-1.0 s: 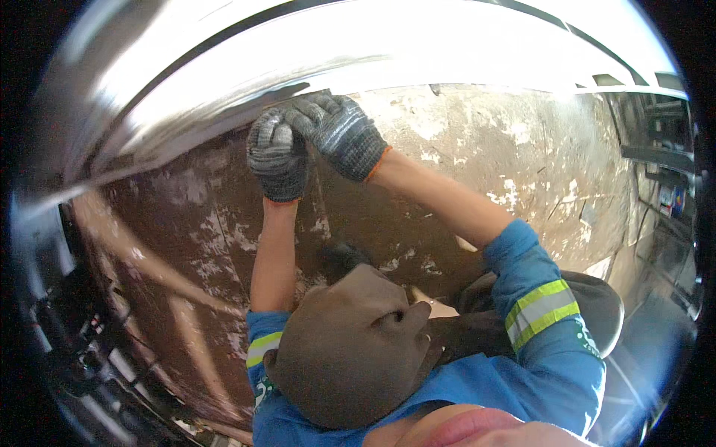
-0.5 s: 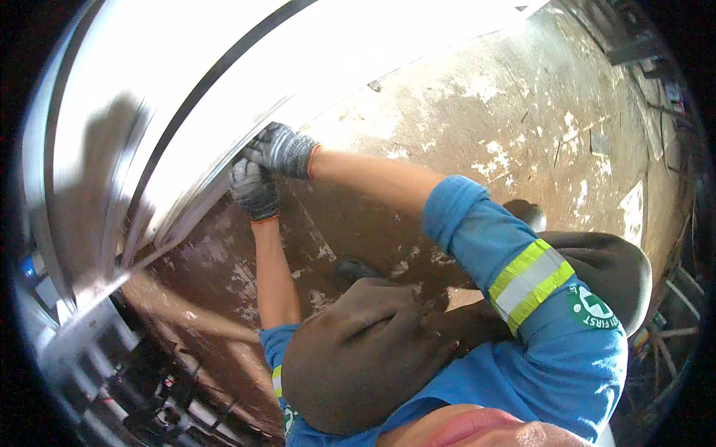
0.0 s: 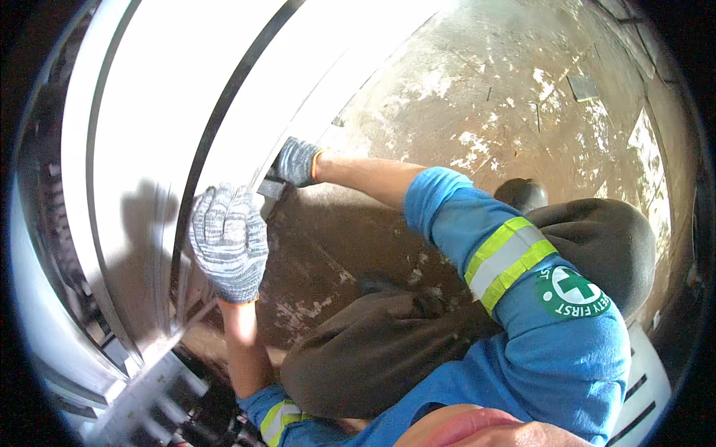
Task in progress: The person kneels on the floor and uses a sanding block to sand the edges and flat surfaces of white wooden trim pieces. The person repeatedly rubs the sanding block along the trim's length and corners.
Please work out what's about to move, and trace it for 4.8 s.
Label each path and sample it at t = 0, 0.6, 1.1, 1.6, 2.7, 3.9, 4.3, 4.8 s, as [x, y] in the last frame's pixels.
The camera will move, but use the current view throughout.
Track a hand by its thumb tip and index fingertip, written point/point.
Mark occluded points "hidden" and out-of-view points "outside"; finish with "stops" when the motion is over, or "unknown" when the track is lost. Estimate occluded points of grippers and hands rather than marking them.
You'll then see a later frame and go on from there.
dark sanding block: [274, 182] [389, 17] [302, 121] [306, 120] [362, 47] [365, 38] [369, 34] [392, 15]
left hand: [245, 218]/[242, 195] [264, 96]/[244, 62] [254, 109]/[224, 91] [252, 109]/[222, 102] [228, 111]/[213, 115] [240, 112]/[217, 123] [236, 116]/[207, 118] [216, 136]/[204, 120]
right hand: [264, 171]/[249, 164] [394, 18]/outside [317, 111]/[299, 99] [315, 113]/[302, 95] [374, 42]/[372, 29] [384, 27]/[384, 10] [386, 24]/[384, 9] [391, 12]/outside

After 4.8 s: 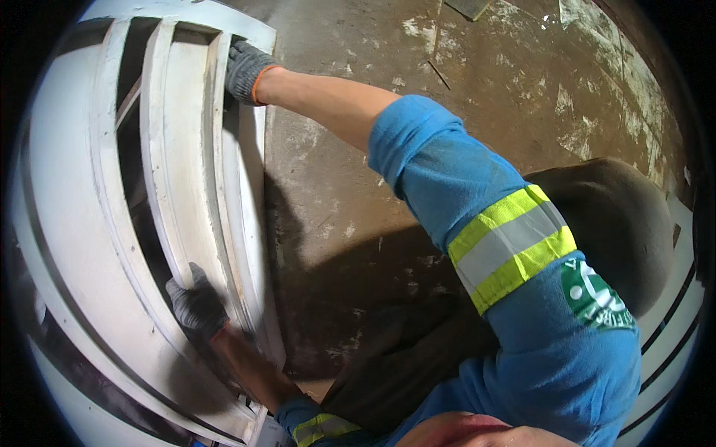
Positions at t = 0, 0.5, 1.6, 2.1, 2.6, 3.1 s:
dark sanding block: [233, 94] [229, 123] [227, 120] [231, 84] [231, 88] [270, 262]
right hand: [229, 94]/[220, 76] [234, 103]/[226, 89] [235, 102]/[223, 89] [238, 77]/[230, 63] [234, 82]/[227, 68] [267, 257]/[250, 260]

